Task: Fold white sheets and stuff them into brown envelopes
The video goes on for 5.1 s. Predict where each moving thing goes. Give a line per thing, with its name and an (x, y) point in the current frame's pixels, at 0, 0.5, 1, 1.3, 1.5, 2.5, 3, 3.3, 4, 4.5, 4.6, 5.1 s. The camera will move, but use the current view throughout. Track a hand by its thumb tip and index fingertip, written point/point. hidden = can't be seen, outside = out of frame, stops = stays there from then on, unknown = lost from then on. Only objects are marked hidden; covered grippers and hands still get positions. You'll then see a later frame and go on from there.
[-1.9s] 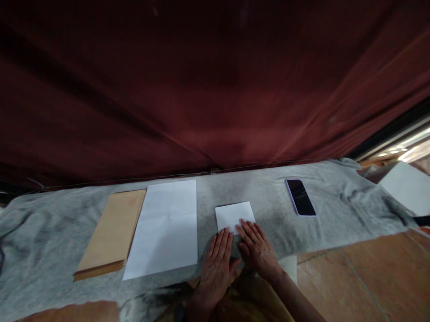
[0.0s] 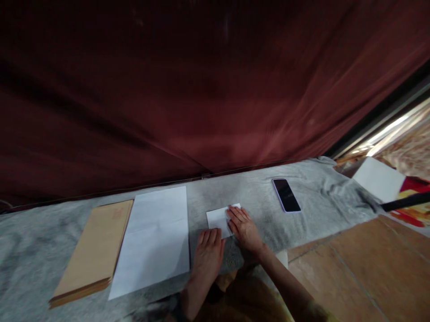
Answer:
folded white sheet: (224, 221) (225, 220) (224, 220) (225, 220) (226, 221) (226, 221) (226, 220) (226, 219) (228, 211) (229, 222) stops
left hand: (222, 240)/(221, 230) (224, 233)/(221, 216) (224, 233)/(220, 217) (224, 233)/(220, 217) (224, 232)/(221, 216) (222, 260)/(219, 241) (211, 252)/(217, 236) (216, 243)/(221, 230) (213, 229)/(217, 226) (219, 233)/(218, 230) (216, 237)/(215, 229) (232, 259)/(228, 238)
right hand: (231, 223)/(226, 212) (232, 222)/(226, 211) (232, 222)/(226, 211) (232, 222)/(227, 212) (238, 221)/(233, 209) (242, 246)/(237, 231) (228, 242)/(220, 230) (229, 240)/(221, 227) (257, 216)/(250, 206) (243, 225)/(240, 214) stops

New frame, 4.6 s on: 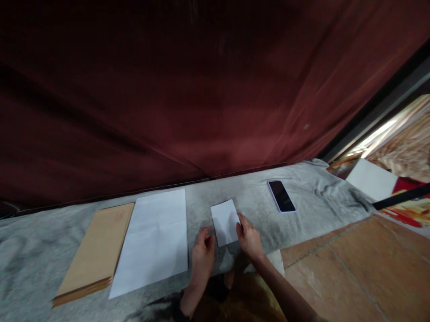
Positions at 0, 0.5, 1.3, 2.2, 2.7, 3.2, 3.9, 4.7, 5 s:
folded white sheet: (226, 223) (225, 222) (226, 222) (226, 223) (227, 222) (234, 230) (232, 231) stops
left hand: (213, 236)/(213, 230) (229, 258)/(225, 237) (233, 266)/(223, 243) (225, 260)/(221, 242) (220, 237)/(223, 239) (219, 260)/(226, 253) (221, 259)/(226, 256) (225, 252)/(225, 235) (230, 252)/(230, 234)
right hand: (240, 226)/(237, 214) (239, 227)/(237, 215) (215, 225)/(210, 214) (245, 254)/(237, 240) (240, 250)/(234, 235) (254, 222)/(243, 219) (249, 229)/(245, 217) (239, 239)/(234, 224) (240, 239)/(234, 224)

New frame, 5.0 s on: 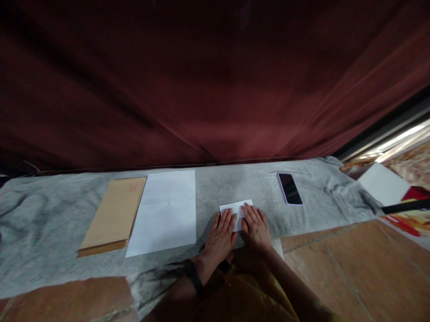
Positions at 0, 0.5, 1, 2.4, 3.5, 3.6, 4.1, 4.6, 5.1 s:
brown envelope: (116, 211) (116, 211) (116, 211) (120, 209) (82, 211) (70, 204) (181, 210) (190, 221) (188, 225)
left hand: (236, 232)/(237, 216) (239, 235)/(240, 218) (239, 235)/(239, 218) (116, 234)/(95, 233) (54, 233)/(40, 246) (67, 234)/(57, 242) (198, 222)/(190, 232) (213, 233)/(207, 228) (213, 251)/(204, 230)
right hand: (246, 222)/(241, 208) (245, 221)/(243, 207) (245, 221)/(243, 207) (239, 228)/(233, 214) (239, 228)/(232, 215) (238, 228)/(233, 214) (232, 220)/(229, 210) (218, 222)/(213, 221) (217, 226)/(214, 228)

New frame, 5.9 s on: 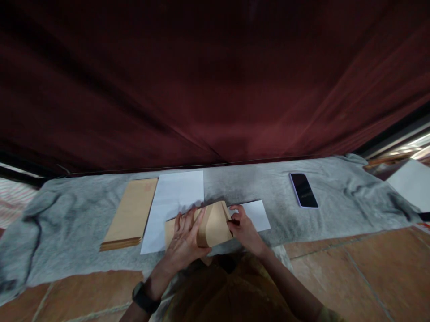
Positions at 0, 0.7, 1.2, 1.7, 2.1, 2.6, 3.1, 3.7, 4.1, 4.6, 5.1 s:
brown envelope: (198, 227) (196, 230) (192, 234) (192, 234) (194, 229) (196, 226) (192, 226) stops
left hand: (208, 246)/(204, 211) (209, 245)/(209, 215) (204, 246)/(208, 219) (199, 244)/(204, 215) (201, 243)/(204, 208) (201, 239)/(202, 205) (199, 238)/(199, 207) (199, 237)/(199, 207) (199, 239)/(200, 208) (198, 242)/(201, 208) (199, 245)/(201, 209)
right hand: (229, 224)/(228, 212) (223, 223)/(224, 230) (211, 228)/(207, 229) unknown

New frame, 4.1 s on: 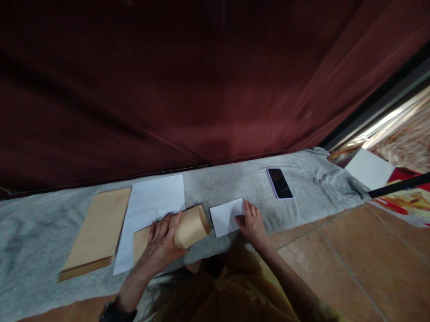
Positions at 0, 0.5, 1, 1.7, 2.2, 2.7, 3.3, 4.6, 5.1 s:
folded white sheet: (228, 217) (229, 217) (228, 213) (220, 220) (213, 225) (215, 227) (213, 220) hidden hidden
brown envelope: (172, 233) (172, 235) (172, 236) (172, 237) (174, 238) (179, 236) (183, 235) (186, 228) (190, 218)
left hand: (180, 247)/(180, 214) (180, 251)/(181, 215) (181, 253)/(181, 215) (182, 254)/(181, 215) (183, 255)/(182, 216) (187, 254)/(187, 214) (190, 252)/(190, 214) (191, 243)/(197, 207) (193, 234)/(200, 202)
right hand: (238, 217)/(243, 201) (240, 213)/(242, 208) (240, 211)/(239, 210) (230, 214)/(227, 217) (220, 221)/(218, 222) (216, 224)/(215, 229) (215, 229)/(213, 232) (214, 224)/(217, 228) (217, 219)/(218, 223)

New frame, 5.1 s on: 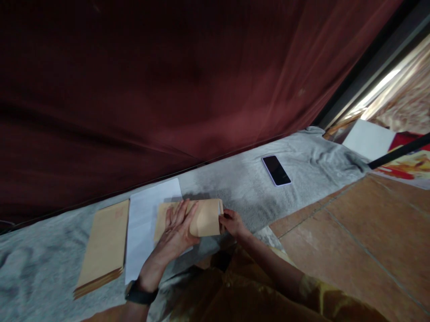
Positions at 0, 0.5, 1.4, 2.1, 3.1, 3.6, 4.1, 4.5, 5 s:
brown envelope: (189, 220) (197, 193) (204, 198) (202, 198) (204, 199) stops
left hand: (195, 234)/(196, 203) (207, 226)/(201, 217) (211, 221)/(205, 214) (205, 225)/(204, 228) (205, 223)/(204, 220) (206, 224)/(205, 226) (203, 225)/(199, 224) (205, 229)/(207, 224) (208, 236)/(214, 225)
right hand: (216, 217)/(219, 220) (219, 211)/(218, 209) (220, 213)/(221, 214) (222, 209)/(223, 209) unknown

